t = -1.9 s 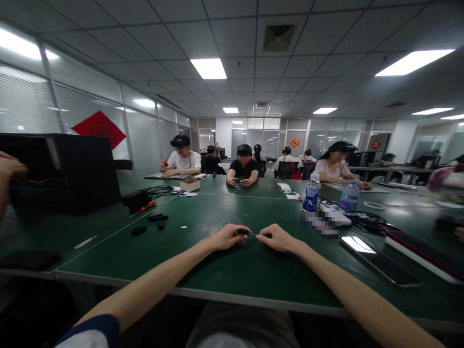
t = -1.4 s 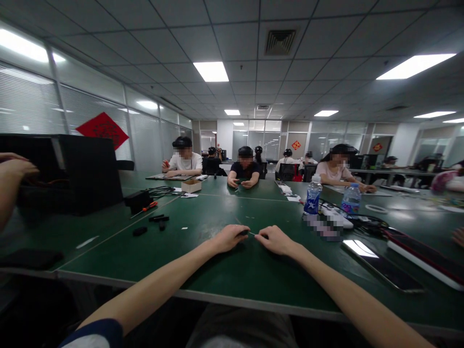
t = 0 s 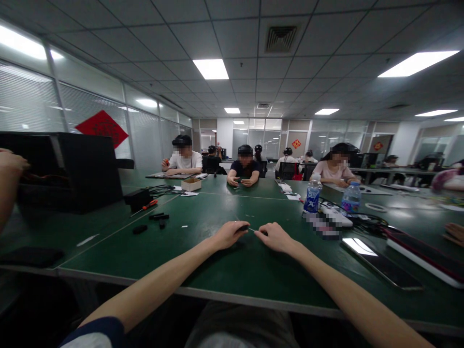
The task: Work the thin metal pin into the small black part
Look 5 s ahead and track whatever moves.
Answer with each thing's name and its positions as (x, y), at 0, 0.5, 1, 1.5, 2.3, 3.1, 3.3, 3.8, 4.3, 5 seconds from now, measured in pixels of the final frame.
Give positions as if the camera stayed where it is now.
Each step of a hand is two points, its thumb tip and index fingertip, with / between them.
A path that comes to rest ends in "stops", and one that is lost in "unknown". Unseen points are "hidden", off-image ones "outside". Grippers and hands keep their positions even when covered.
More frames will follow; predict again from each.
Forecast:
right hand: (255, 232)/(259, 238) (258, 237)/(262, 245) (259, 236)/(266, 245) (260, 237)/(265, 246) (257, 239)/(263, 247) (257, 235)/(264, 245) (255, 235)/(261, 243) (259, 236)/(266, 245) stops

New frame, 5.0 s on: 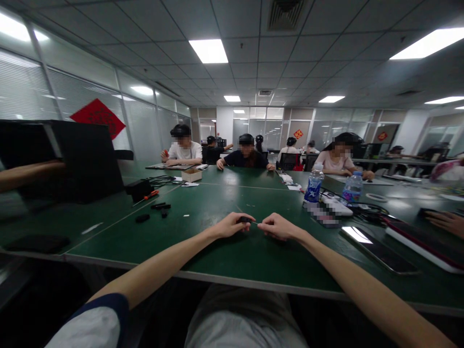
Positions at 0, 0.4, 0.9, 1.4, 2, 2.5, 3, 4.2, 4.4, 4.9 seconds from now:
small black plastic part: (246, 219) (246, 221) (244, 219) (243, 219) (242, 219) (241, 217) (239, 210) (239, 217) stops
left hand: (250, 225)/(256, 221) (250, 225)/(256, 221) (251, 223)/(254, 221) (252, 221)/(253, 222) (251, 221)/(252, 222) (250, 219)/(251, 222) (246, 212)/(244, 208) (246, 221)/(244, 216) (245, 222)/(245, 217) (243, 223)/(246, 218)
right hand: (261, 226)/(267, 235) (261, 226)/(267, 236) (258, 225)/(264, 234) (258, 225)/(263, 234) (257, 224)/(263, 234) (256, 224)/(262, 233) (254, 225)/(260, 232) stops

